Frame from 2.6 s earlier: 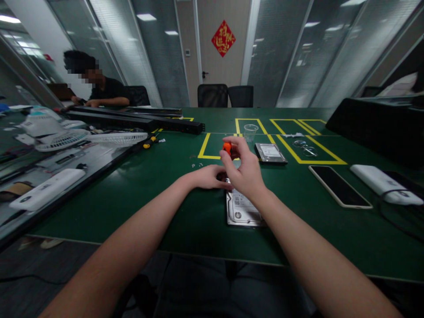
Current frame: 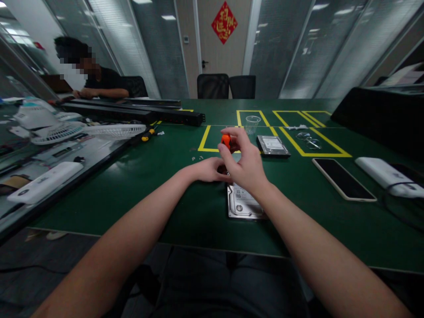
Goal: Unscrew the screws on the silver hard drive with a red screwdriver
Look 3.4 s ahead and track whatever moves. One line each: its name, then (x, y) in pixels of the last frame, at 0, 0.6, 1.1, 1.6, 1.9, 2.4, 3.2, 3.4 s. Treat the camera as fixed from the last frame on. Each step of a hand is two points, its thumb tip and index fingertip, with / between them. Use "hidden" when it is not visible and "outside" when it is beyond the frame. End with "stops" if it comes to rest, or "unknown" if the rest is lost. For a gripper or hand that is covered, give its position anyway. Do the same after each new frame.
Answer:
right hand: (221, 147)/(220, 135) (221, 146)/(221, 134) (225, 144)/(224, 133) (228, 141)/(230, 131) (228, 142)/(230, 131) (227, 143)/(226, 129) (235, 137)/(225, 130) (235, 136)/(225, 130)

